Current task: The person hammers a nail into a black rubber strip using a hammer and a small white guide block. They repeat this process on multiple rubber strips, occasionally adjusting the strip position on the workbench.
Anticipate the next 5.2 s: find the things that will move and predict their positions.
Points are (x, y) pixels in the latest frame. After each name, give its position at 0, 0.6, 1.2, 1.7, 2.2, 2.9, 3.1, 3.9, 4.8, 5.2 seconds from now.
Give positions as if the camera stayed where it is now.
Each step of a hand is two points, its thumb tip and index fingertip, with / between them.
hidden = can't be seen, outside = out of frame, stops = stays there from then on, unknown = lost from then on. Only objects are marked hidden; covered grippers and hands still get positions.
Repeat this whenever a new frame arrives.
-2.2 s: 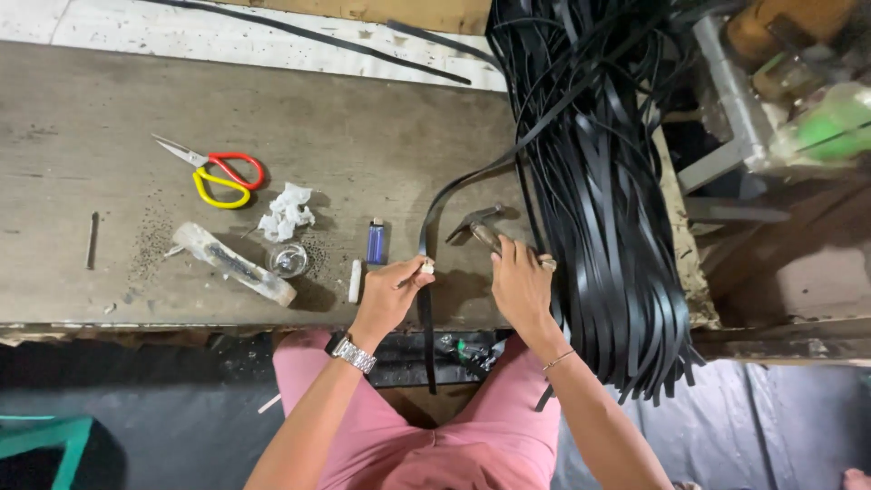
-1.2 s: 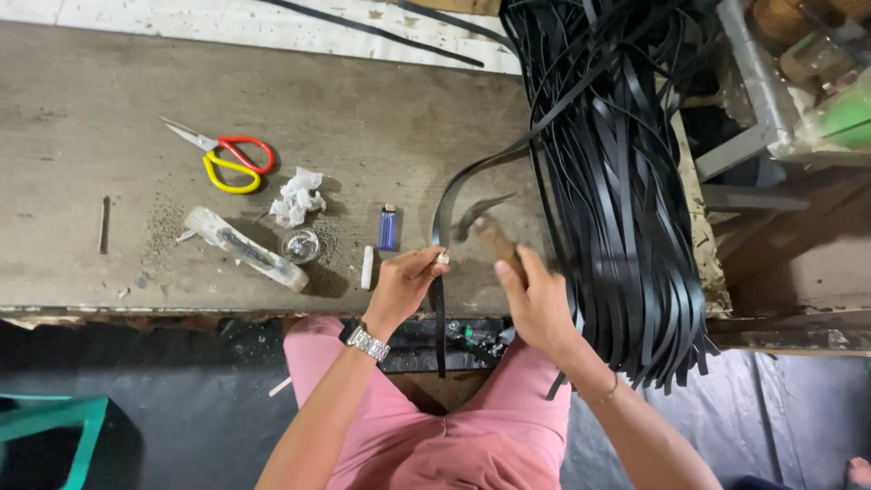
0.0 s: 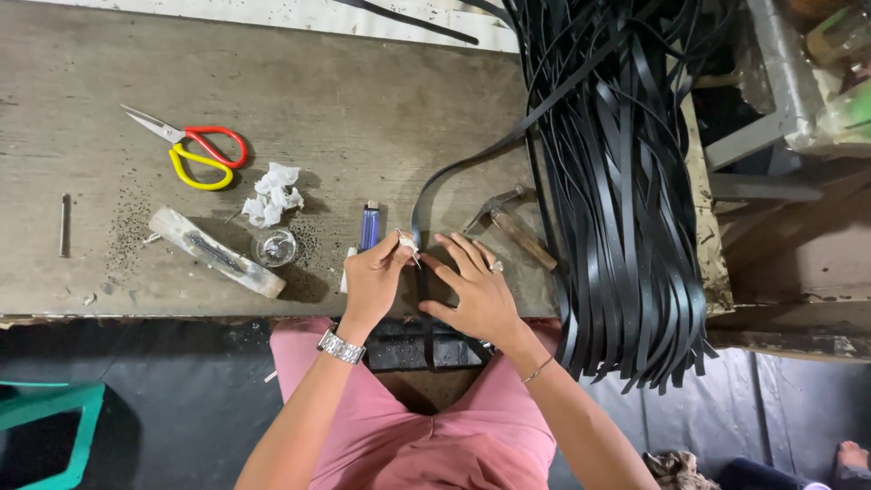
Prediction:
claw hammer with wooden handle: (512, 229) (512, 229) (512, 229) (508, 227) (478, 247) (454, 260) (481, 244) (501, 229) stops
metal punch with white wrapping: (408, 245) (409, 245) (415, 249) (421, 257) (423, 260) (424, 263) (422, 264) (395, 246) (407, 244) (408, 247)
left hand: (407, 246)/(406, 232) (407, 250)/(405, 235) (421, 258)/(414, 244) (431, 266)/(424, 249) (428, 268)/(430, 259) (421, 269)/(422, 272) (425, 269)/(425, 261) (398, 248)/(399, 236) (410, 251)/(407, 240) (413, 253)/(408, 239)
right hand: (414, 305)/(427, 263) (416, 307)/(421, 256) (416, 307)/(424, 257) (506, 247)/(523, 227) (476, 273)/(489, 250) (455, 290)/(473, 259) (469, 270)/(486, 240) (420, 301)/(422, 256) (422, 307)/(422, 262) (424, 307)/(423, 263)

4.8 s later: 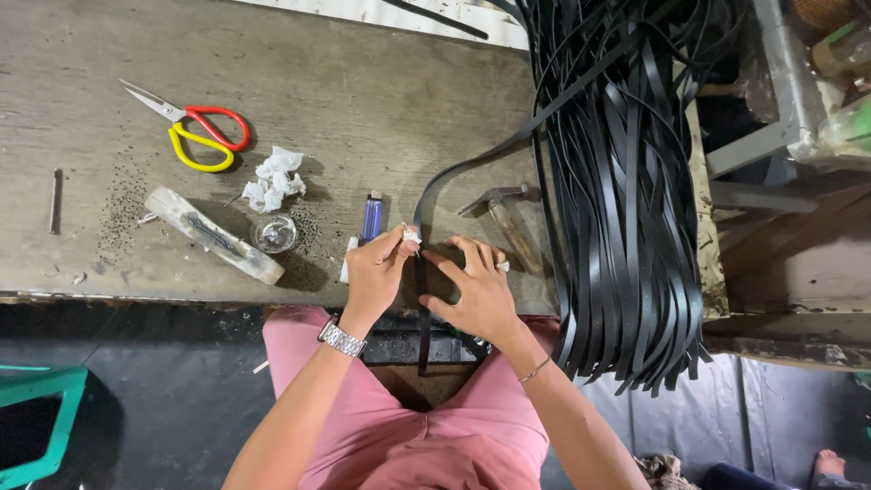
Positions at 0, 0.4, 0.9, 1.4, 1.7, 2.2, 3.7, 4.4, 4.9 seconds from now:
claw hammer with wooden handle: (508, 225) (508, 225) (508, 225) (508, 225) (510, 220) (461, 251) (524, 226) stops
metal punch with white wrapping: (411, 235) (412, 238) (413, 238) (423, 247) (425, 249) (429, 253) (413, 338) (401, 343) (389, 337)
left hand: (414, 242)/(412, 231) (417, 244)/(413, 230) (416, 244)/(412, 230) (431, 254)/(431, 243) (433, 257)/(433, 245) (429, 257)/(429, 258) (412, 337)/(418, 335) (396, 339)/(405, 339) (385, 334)/(393, 330)
right hand: (423, 300)/(425, 254) (425, 300)/(426, 255) (425, 300)/(425, 255) (475, 255)/(482, 230) (517, 234)/(527, 230) (471, 280)/(484, 260) (442, 264)/(446, 232) (362, 465)/(367, 487) (475, 439)/outside

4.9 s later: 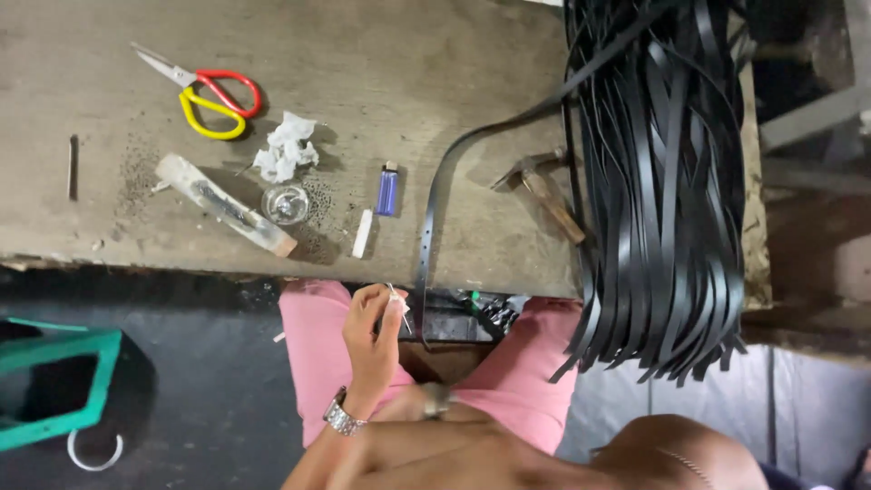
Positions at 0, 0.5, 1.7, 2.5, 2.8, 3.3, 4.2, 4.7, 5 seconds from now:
metal punch with white wrapping: (399, 304) (393, 292) (461, 303) (476, 259) (481, 245) stops
black rubber strip: (479, 132) (479, 132) (494, 116) (548, 107) (491, 92) (386, 150) outside stops
left hand: (396, 300)/(404, 297) (385, 291)/(396, 283) (456, 312)/(469, 299) (469, 170)/(535, 197) (465, 99)/(497, 136) (389, 96)/(398, 67) outside (407, 157)/(423, 149) (494, 226)/(506, 219)

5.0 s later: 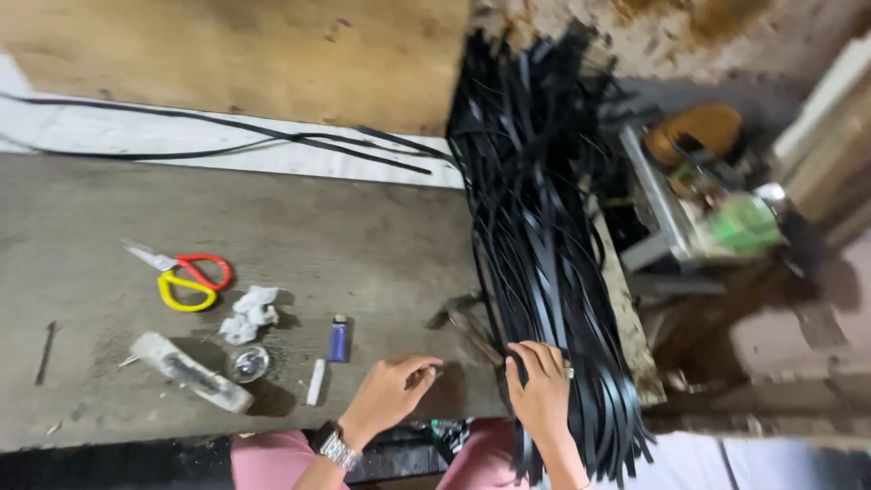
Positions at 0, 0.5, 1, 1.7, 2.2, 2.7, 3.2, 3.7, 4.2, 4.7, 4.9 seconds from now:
black rubber strip: hidden hidden hidden hidden hidden (553, 328) (529, 299) (453, 248) (410, 240) (403, 241) (397, 246)
left hand: (431, 371)/(441, 363) (429, 369)/(437, 362) (418, 358)/(430, 354) (421, 363)/(431, 359) (421, 365)/(428, 360) (417, 361)/(426, 356) (507, 475)/(500, 488) (395, 481)/(407, 480) (387, 435)/(404, 447) (373, 446)/(389, 447) (358, 466)/(362, 453)
right hand: (511, 357)/(510, 344) (562, 395)/(568, 377) (553, 389)/(559, 379) (566, 426)/(570, 419) (567, 442)/(575, 434) (573, 440)/(577, 440) (509, 445)/(502, 428) (435, 300)/(422, 297) (400, 347)/(394, 334) (431, 396)/(430, 384) (433, 395)/(435, 383)

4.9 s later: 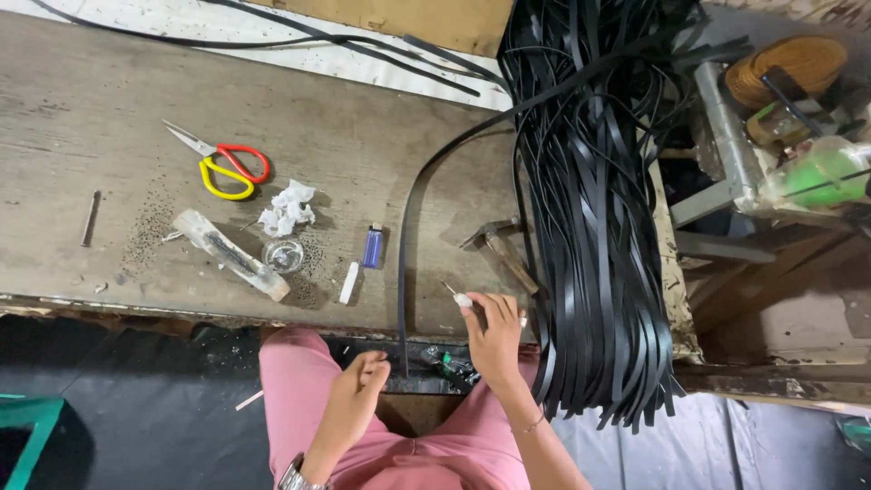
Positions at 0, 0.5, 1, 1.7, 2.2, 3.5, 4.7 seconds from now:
metal punch with white wrapping: (463, 299) (404, 342) (379, 338) (376, 273) (394, 259) (408, 256) (412, 259)
left hand: (386, 361)/(388, 353) (397, 370)/(411, 345) (367, 368)/(364, 337) (388, 281)/(378, 271) (406, 263)/(401, 249) (417, 262)/(412, 253) (424, 262)/(421, 253)
right hand: (464, 308)/(466, 297) (415, 354)/(410, 338) (396, 351)/(385, 338) (401, 329)/(407, 272) (403, 323)/(415, 264) (412, 314)/(421, 264) (413, 309)/(424, 260)

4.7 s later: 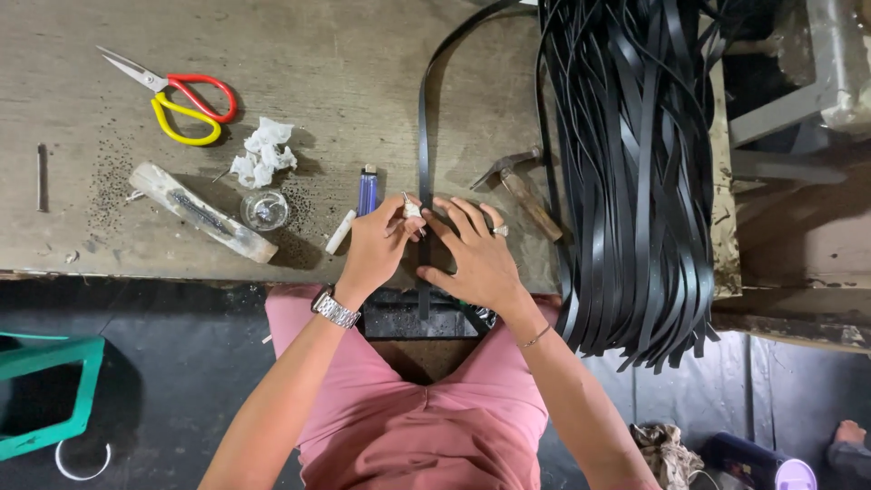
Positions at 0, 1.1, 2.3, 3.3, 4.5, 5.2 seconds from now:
claw hammer with wooden handle: (523, 195) (523, 195) (521, 189) (473, 233) (517, 208) (511, 210)
metal punch with white wrapping: (412, 210) (415, 210) (425, 225) (425, 237) (427, 234) (425, 228)
left hand: (423, 218)/(420, 207) (423, 220)/(421, 206) (437, 236)/(426, 229) (436, 239)/(439, 226) (438, 240)/(439, 232) (441, 233)/(433, 231)
right hand: (413, 272)/(424, 213) (414, 273)/(423, 214) (518, 205)/(537, 195) (474, 265)/(490, 241) (513, 236)/(520, 220) (465, 240)/(465, 226)

